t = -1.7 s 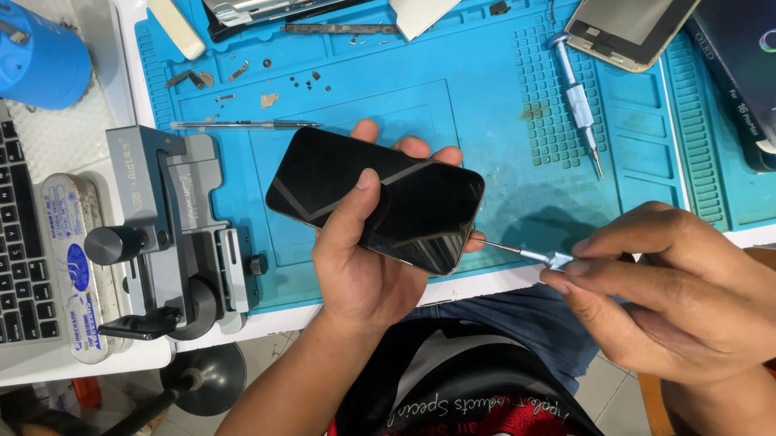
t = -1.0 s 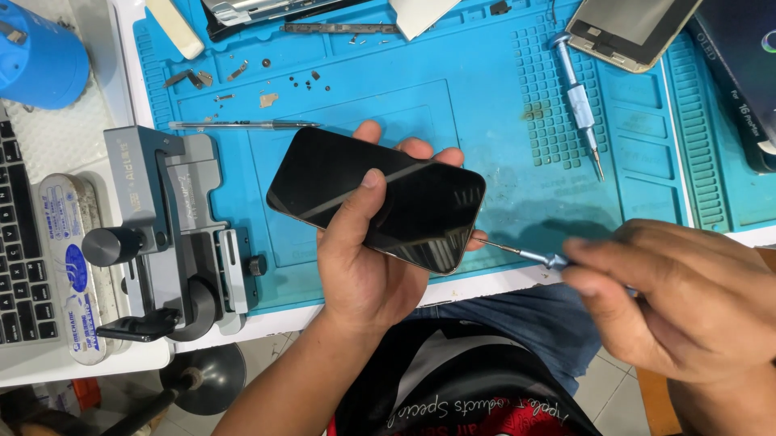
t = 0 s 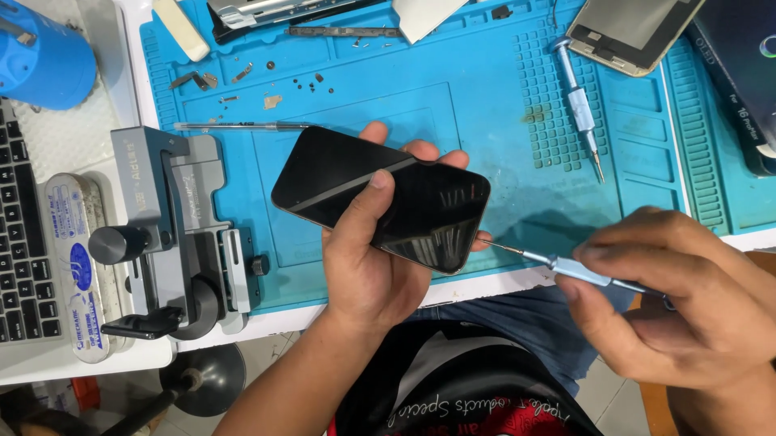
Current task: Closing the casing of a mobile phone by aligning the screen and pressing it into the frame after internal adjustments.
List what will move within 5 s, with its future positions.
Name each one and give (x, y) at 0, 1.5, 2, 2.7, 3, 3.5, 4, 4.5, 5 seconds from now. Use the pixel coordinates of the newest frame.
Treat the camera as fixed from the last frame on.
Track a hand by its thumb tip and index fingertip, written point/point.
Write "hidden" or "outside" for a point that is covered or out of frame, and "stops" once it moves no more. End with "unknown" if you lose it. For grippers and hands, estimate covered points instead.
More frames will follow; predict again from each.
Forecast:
black smartphone: (381, 200) (385, 197) (388, 198) (391, 197) (401, 199) (402, 204) (404, 209) stops
light blue precision screwdriver: (580, 271) (584, 266) (584, 270) (705, 158) (682, 139) (698, 144) stops
left hand: (380, 179)/(382, 131) (394, 177)/(389, 129) (399, 179)/(391, 130) (402, 181)/(391, 129) (394, 179)/(407, 117) (405, 191)/(413, 144) (413, 211)/(419, 153) stops
right hand: (566, 281)/(596, 244) (581, 275)/(614, 231) (576, 272)/(612, 248) (701, 176)/(710, 172) (683, 149)/(694, 148) (454, 327)/(507, 170) (433, 296)/(479, 160) stops

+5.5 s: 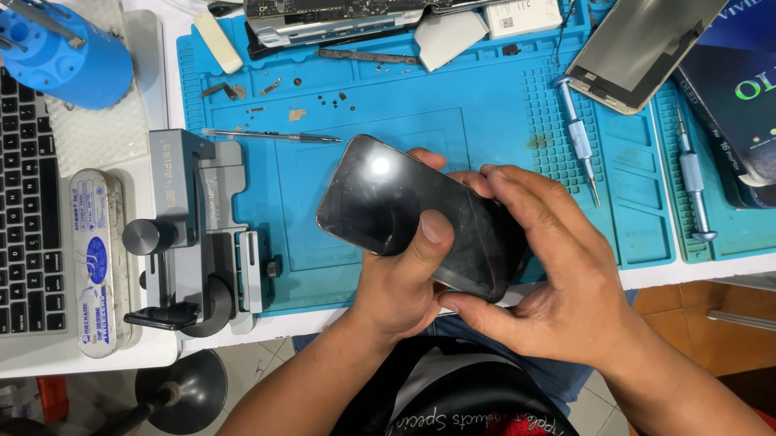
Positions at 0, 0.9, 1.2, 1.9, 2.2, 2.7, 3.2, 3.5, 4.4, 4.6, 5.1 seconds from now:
left hand: (438, 223)/(439, 164) (422, 238)/(439, 165) (424, 236)/(438, 166) (424, 236)/(438, 165) (428, 236)/(439, 166) (427, 237)/(439, 166) (419, 236)/(439, 167) (415, 236)/(438, 167) (417, 238)/(438, 168) (418, 240)/(438, 170) (414, 245)/(440, 158)
right hand: (446, 304)/(496, 179) (445, 303)/(513, 167) stops

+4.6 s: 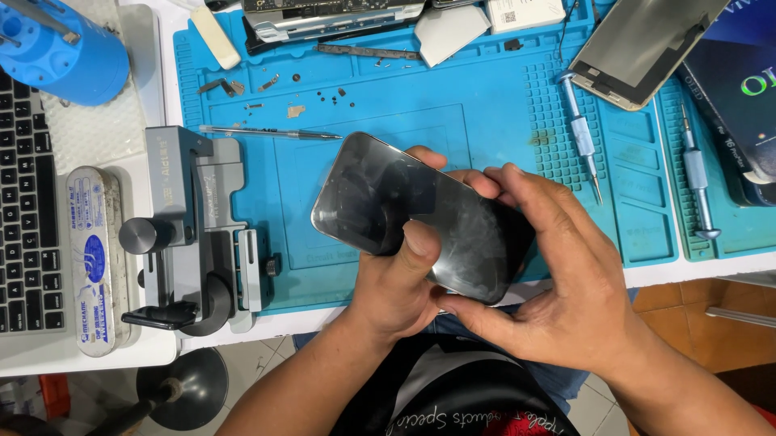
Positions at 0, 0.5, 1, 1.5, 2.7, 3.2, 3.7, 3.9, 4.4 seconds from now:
black smartphone: (423, 217) (424, 214) (450, 208) (469, 203) (463, 213) stops
left hand: (419, 239)/(439, 168) (415, 245)/(442, 155) (451, 253)/(420, 127) (434, 258)/(426, 152) (435, 263)/(424, 168) (420, 267)/(430, 173) (396, 275)/(428, 177) stops
right hand: (442, 303)/(513, 171) (443, 300)/(512, 168) (469, 275)/(499, 167) (486, 255)/(500, 147) (479, 270)/(478, 162) (479, 271)/(478, 164) (478, 272)/(476, 163) (478, 273)/(488, 142) (478, 274)/(491, 141)

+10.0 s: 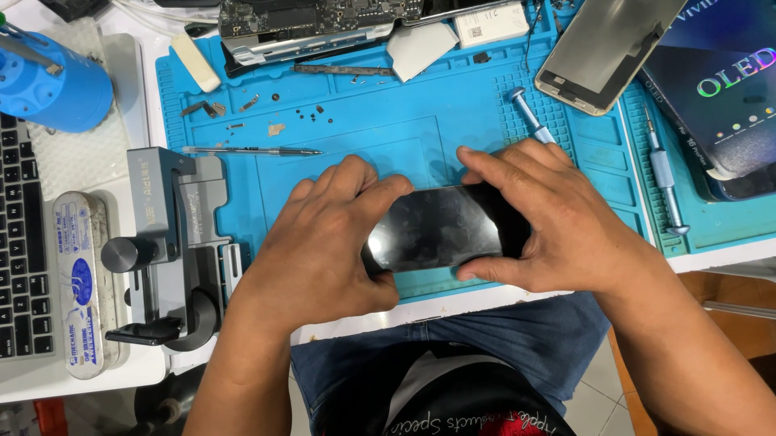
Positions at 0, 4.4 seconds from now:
left hand: (383, 290)/(406, 194) (412, 277)/(404, 194)
right hand: (461, 281)/(465, 153) (713, 262)/(689, 254)

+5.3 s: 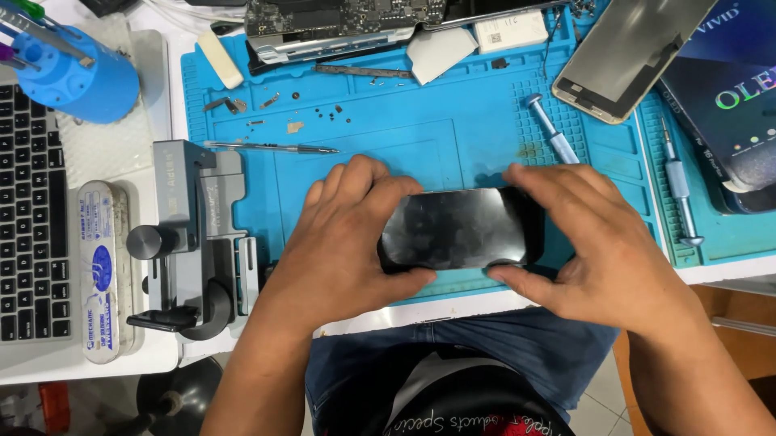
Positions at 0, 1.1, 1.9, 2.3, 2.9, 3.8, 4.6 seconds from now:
left hand: (431, 283)/(422, 197) (420, 268)/(432, 178) (404, 294)/(429, 197) stops
right hand: (491, 275)/(511, 172) (458, 269)/(460, 176) (463, 269)/(466, 176) (463, 273)/(467, 175) stops

